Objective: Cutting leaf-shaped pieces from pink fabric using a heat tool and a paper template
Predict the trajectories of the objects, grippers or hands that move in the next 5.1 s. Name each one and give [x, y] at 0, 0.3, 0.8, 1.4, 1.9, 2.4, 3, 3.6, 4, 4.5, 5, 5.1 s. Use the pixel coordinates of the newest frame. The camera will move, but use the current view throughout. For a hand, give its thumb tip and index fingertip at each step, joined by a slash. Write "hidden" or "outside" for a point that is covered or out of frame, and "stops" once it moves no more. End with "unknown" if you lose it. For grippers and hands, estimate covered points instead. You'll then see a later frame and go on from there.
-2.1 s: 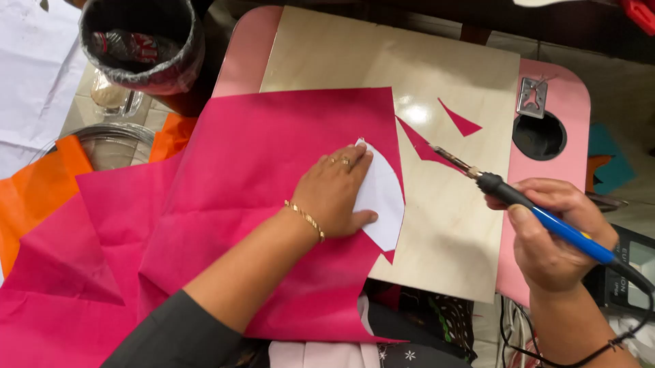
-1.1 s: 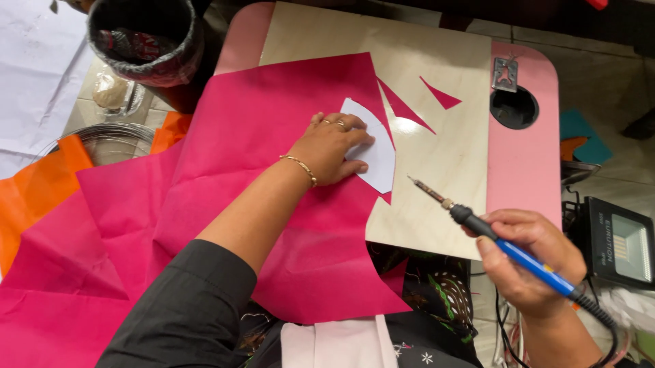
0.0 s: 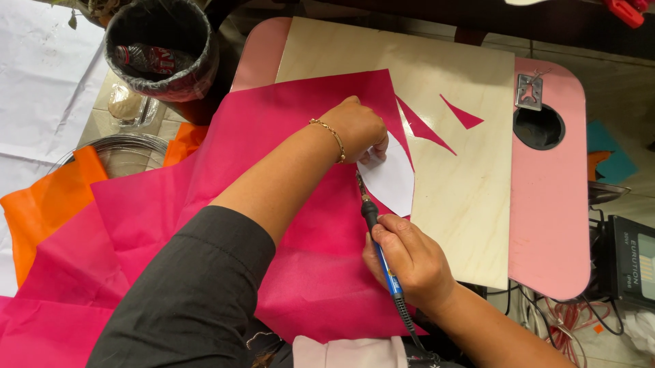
blue and black soldering iron: [375, 229] [370, 223] [366, 219] [366, 220] [366, 221] [369, 221] [369, 221] [374, 224] [375, 226] [378, 227] stops
left hand: [359, 156]/[375, 160] [363, 149]/[363, 156] [361, 151]/[364, 159] [366, 150]/[365, 155] [361, 149]/[365, 156] [358, 146]/[366, 152] [363, 150]/[365, 155] [349, 149]/[366, 164] stops
right hand: [375, 231]/[378, 228] [370, 226]/[373, 224] [367, 223]/[368, 220] [366, 222]/[369, 219] [366, 224]/[369, 220] [370, 223]/[373, 220] [370, 224]/[372, 222] [374, 227]/[377, 224] [375, 230]/[379, 226] [379, 231]/[382, 226] stops

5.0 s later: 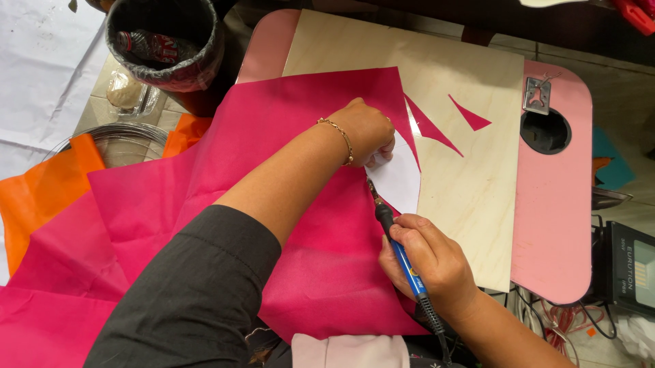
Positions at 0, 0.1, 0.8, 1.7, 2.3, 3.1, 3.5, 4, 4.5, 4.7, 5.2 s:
blue and black soldering iron: [390, 230] [390, 230] [395, 233] [406, 235] [408, 237] [415, 241] [418, 244] [421, 245] [423, 247] stops
left hand: [362, 153]/[370, 162] [364, 156]/[374, 162] [365, 166]/[380, 161] [364, 164]/[380, 163] [364, 166]/[379, 161] [370, 177]/[382, 159] [370, 177]/[382, 159] [370, 174]/[384, 165] [372, 176]/[385, 170] [370, 191]/[384, 174] [368, 201]/[387, 175]
right hand: [390, 234]/[396, 230] [390, 234]/[396, 230] [392, 237]/[400, 232] [403, 240]/[412, 236] [406, 241]/[415, 237] [412, 246]/[421, 242] [415, 251]/[425, 245] [418, 251]/[429, 247] [420, 252]/[431, 248] [423, 252]/[433, 248] [425, 249]/[433, 249]

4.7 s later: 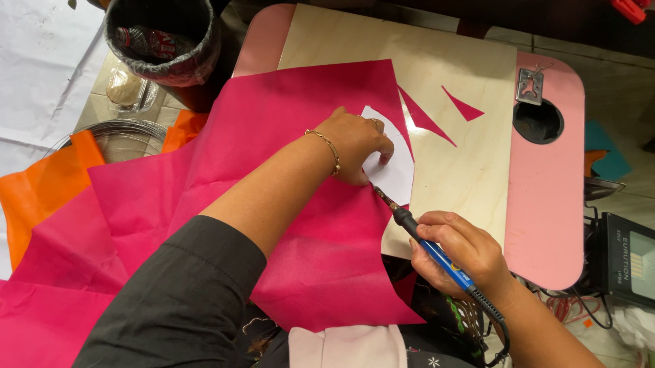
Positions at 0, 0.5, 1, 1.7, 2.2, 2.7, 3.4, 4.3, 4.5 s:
blue and black soldering iron: [417, 232] [419, 231] [424, 233] [423, 230] [429, 231] [432, 232] [436, 235] stops
left hand: [364, 182]/[379, 165] [363, 191]/[382, 166] [363, 192]/[382, 166] [361, 191]/[382, 166] [361, 190]/[382, 165] [370, 177]/[381, 165] [371, 180]/[382, 165] [377, 183]/[384, 165] [378, 183]/[384, 165]
right hand: [415, 237]/[424, 232] [416, 234]/[424, 234] [419, 237]/[429, 235] [418, 234]/[426, 230] [422, 235]/[431, 231] [426, 235]/[436, 231] [432, 240]/[440, 236] stops

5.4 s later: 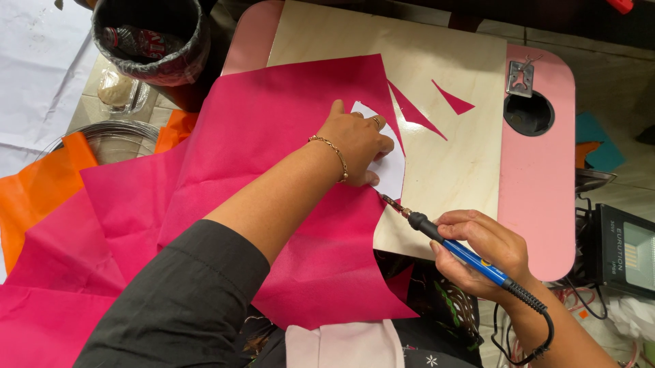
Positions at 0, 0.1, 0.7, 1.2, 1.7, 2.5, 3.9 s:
blue and black soldering iron: [437, 235] [437, 235] [440, 238] [442, 239] [441, 236] [446, 236] [453, 239]
left hand: [374, 180]/[373, 162] [374, 181]/[373, 162] [372, 180]/[373, 162] [379, 186]/[375, 161] [379, 186]/[380, 155] [378, 183]/[378, 158] [388, 193]/[381, 154]
right hand: [431, 237]/[439, 233] [432, 238]/[440, 234] [435, 241]/[443, 237] [438, 247]/[448, 239] [438, 242]/[446, 236] [440, 240]/[449, 236] [448, 247]/[455, 239]

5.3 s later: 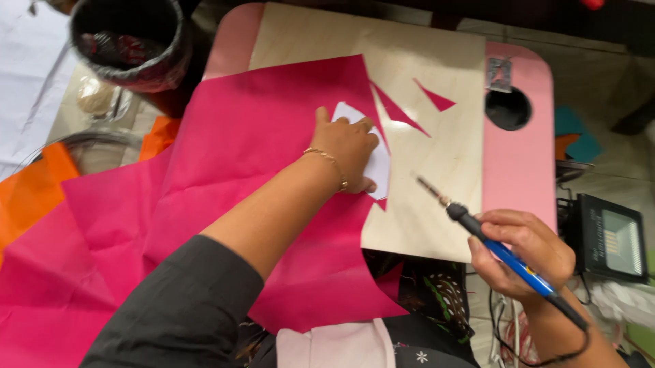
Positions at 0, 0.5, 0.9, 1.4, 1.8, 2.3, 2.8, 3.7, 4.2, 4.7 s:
blue and black soldering iron: [479, 232] [545, 169] [524, 78] [413, 49] [356, 54] [343, 53] [340, 62] [335, 64] stops
left hand: [375, 191]/[369, 147] [370, 186]/[364, 155] [378, 183]/[369, 146] [410, 210]/[368, 148] [411, 211]/[369, 149] [409, 212]/[368, 148] [410, 212]/[368, 148] [410, 212]/[368, 149] [410, 211]/[368, 148] [404, 174]/[368, 149]
right hand: [470, 235]/[484, 234] [531, 168]/[548, 165] [529, 69]/[524, 76] [407, 37]/[422, 40] [345, 50]/[360, 50] [334, 52]/[345, 54] [333, 59]/[339, 61] [331, 61]/[331, 67] stops

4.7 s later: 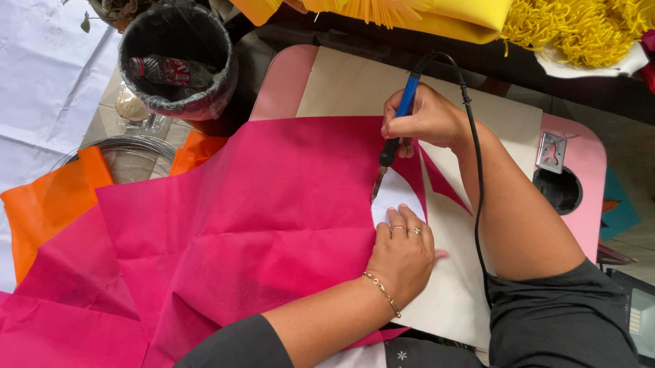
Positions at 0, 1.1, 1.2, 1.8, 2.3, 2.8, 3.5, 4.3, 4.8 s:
blue and black soldering iron: [395, 134] [397, 129] [397, 128] [401, 123] [403, 119] [406, 116] [415, 115] [423, 110] [425, 108]
left hand: [446, 250]/[413, 218] [425, 237]/[411, 206] [425, 238]/[411, 206] [425, 233]/[410, 205] [424, 240]/[405, 197] stops
right hand: [388, 133]/[391, 136] [390, 126]/[393, 130] [390, 126]/[394, 129] [392, 120]/[398, 124] [396, 117]/[400, 121] [398, 115]/[402, 118] [406, 112]/[409, 114] [416, 109]/[422, 108] [418, 104]/[423, 105]

